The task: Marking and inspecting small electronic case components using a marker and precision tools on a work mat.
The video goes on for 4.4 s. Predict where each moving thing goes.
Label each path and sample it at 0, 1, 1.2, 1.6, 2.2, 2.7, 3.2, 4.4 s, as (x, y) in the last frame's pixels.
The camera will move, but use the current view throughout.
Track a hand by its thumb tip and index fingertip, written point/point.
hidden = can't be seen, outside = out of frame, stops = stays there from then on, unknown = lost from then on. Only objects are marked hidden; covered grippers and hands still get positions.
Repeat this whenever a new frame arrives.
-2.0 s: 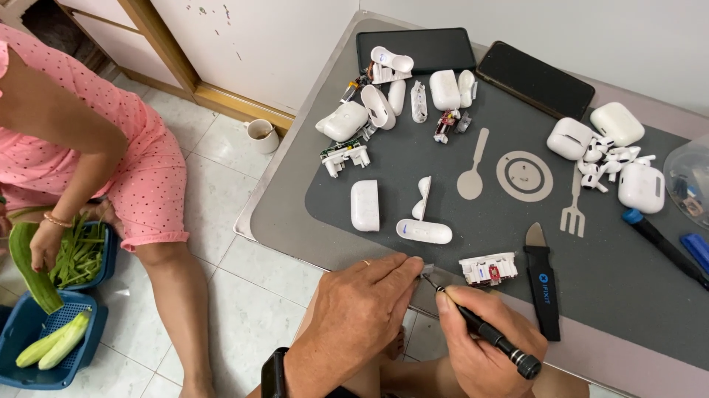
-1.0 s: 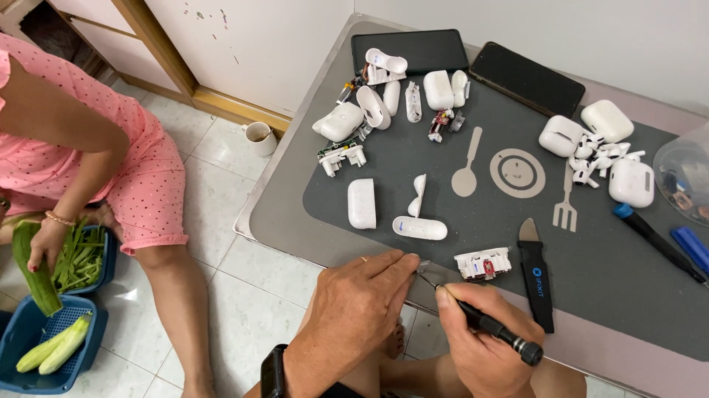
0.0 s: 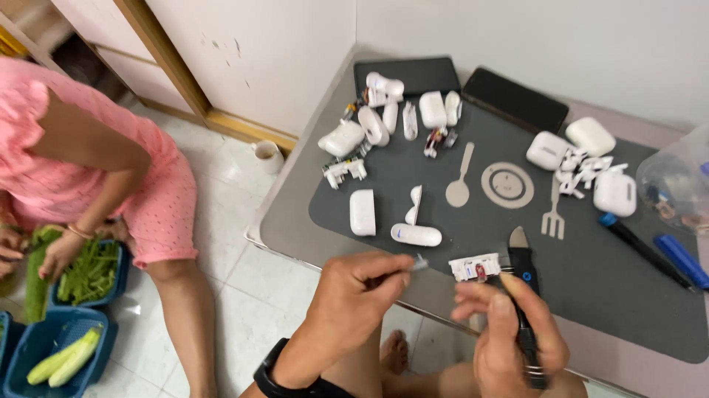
black precision screwdriver: (522, 326) outside outside (588, 356) (706, 354) outside (609, 224) (618, 237)
small grey metal hinge piece: (418, 264) (545, 343) (540, 336) (530, 301) (456, 260) (436, 256) (446, 250) (380, 252)
left hand: (404, 282)/(415, 269) (536, 354)/(553, 347) (535, 351)/(555, 343) (521, 311)/(532, 301) (444, 266)/(450, 256) (423, 260)/(430, 251) (433, 254)/(440, 249) (377, 275)/(378, 262)
right hand: (487, 302)/(497, 281) (538, 362)/(589, 334) (532, 354)/(578, 326) (532, 323)/(570, 281) (668, 328)/(681, 278) outside (610, 238)/(616, 216) (484, 285)/(483, 257)

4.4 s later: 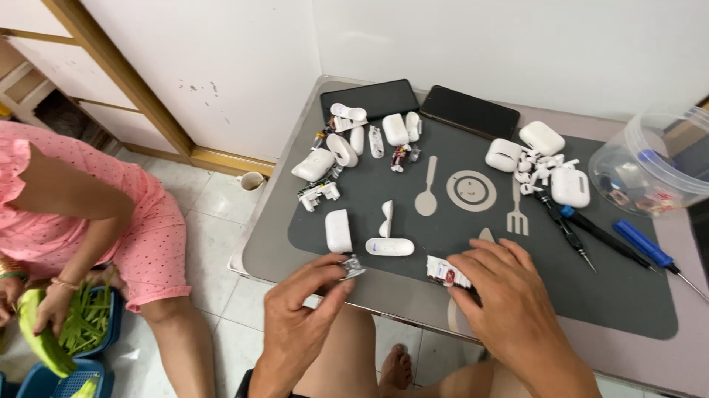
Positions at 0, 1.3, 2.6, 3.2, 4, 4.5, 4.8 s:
small grey metal hinge piece: (352, 268) (365, 279) (338, 252) (316, 224) (341, 228) (306, 222) (303, 221)
white case core with red circuit board: (448, 272) (441, 280) (451, 253) (442, 249) hidden hidden (448, 249)
white oval lid with blue mark: (390, 247) (390, 247) (390, 247) (390, 247) (399, 249) (395, 250) (365, 251)
white earbud case shell: (338, 230) (338, 230) (338, 230) (338, 230) (325, 234) (316, 237) (309, 235)
left hand: (350, 290)/(350, 277) (363, 298)/(362, 288) (335, 265)/(334, 253) (312, 239)/(309, 240) (332, 248)/(334, 236) (299, 243)/(301, 231) (301, 246)/(302, 236)
right hand: (455, 290)/(451, 263) (438, 300)/(448, 265) (439, 276)/(457, 242) (440, 269)/(456, 232) (404, 260)/(411, 242) (398, 264)/(405, 244) (372, 261)/(374, 243)

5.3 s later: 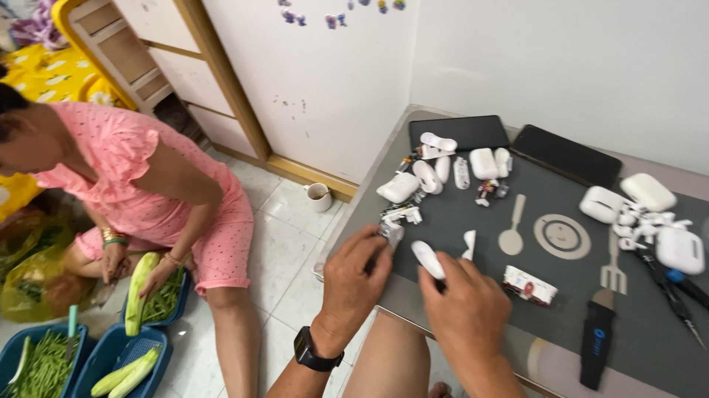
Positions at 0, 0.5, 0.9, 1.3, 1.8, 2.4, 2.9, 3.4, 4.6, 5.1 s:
black precision screwdriver: (668, 291) (668, 291) (668, 291) (668, 291) (668, 291) (668, 291) (668, 291) (668, 291) (668, 291) (669, 274)
small grey metal hinge piece: (387, 230) (417, 230) hidden hidden hidden hidden hidden hidden hidden hidden
white case core with red circuit board: (530, 286) (530, 286) (530, 286) (530, 286) (530, 286) (530, 286) (530, 286) (530, 286) (540, 312) (535, 324)
white oval lid with blue mark: (428, 260) (455, 237) (479, 190) stops
white earbud case shell: (394, 234) (425, 233) (451, 231) (499, 216) stops
white peanut-shaped lid insert: (469, 244) (469, 244) (469, 244) (492, 241) (509, 297) (545, 376) (521, 351) (447, 197) (484, 232) (484, 232)
left hand: (386, 252)/(385, 242) (420, 253)/(428, 241) (434, 210)/(441, 198) (482, 251)/(471, 250) (485, 306)/(502, 288) (523, 388)/(538, 363) (503, 369)/(506, 341) (451, 217)/(447, 211) (538, 307)/(536, 295) (533, 340)/(551, 321)
right hand: (432, 270)/(438, 257) (453, 244)/(464, 243) (507, 226)/(507, 213) unknown

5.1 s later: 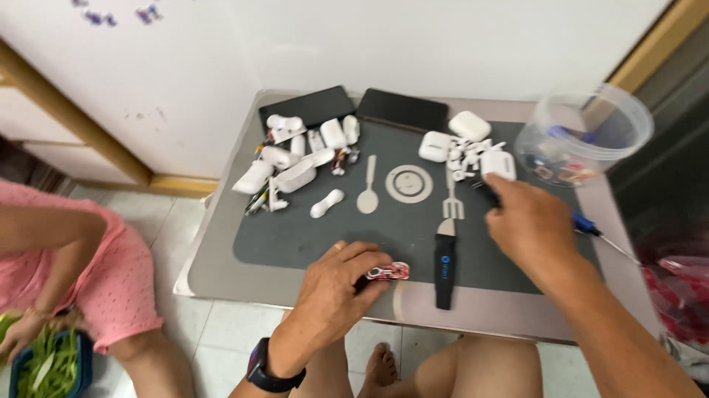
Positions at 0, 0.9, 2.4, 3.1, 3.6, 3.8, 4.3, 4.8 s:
black precision screwdriver: (487, 193) (452, 263) (447, 264) (403, 237) (413, 229) (405, 228) stops
right hand: (501, 215)/(491, 179) (447, 267)/(473, 240) (440, 260)/(462, 242) (395, 234)/(392, 224) (407, 238)/(397, 219) (408, 240)/(390, 222) (406, 250)/(388, 238) (413, 243)/(394, 219)

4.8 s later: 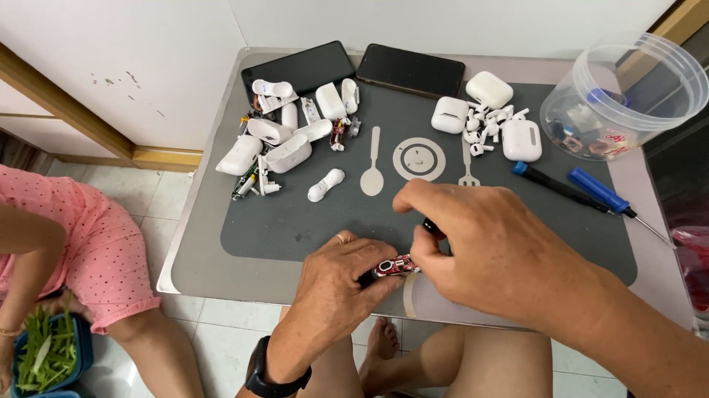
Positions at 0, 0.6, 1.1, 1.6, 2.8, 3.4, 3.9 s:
black precision screwdriver: (431, 227) (435, 222) (439, 218) hidden (428, 233) (414, 235) (419, 237)
left hand: (396, 285)/(398, 259) (396, 285)/(402, 260) (398, 289)/(400, 261) (394, 278)/(392, 272) (394, 282)/(400, 257) stops
right hand: (432, 238)/(409, 210) (414, 221)/(423, 227) (440, 214)/(412, 188) (402, 266)/(381, 247) (434, 246)/(398, 198) (416, 237)/(383, 196) (428, 241)/(385, 211)

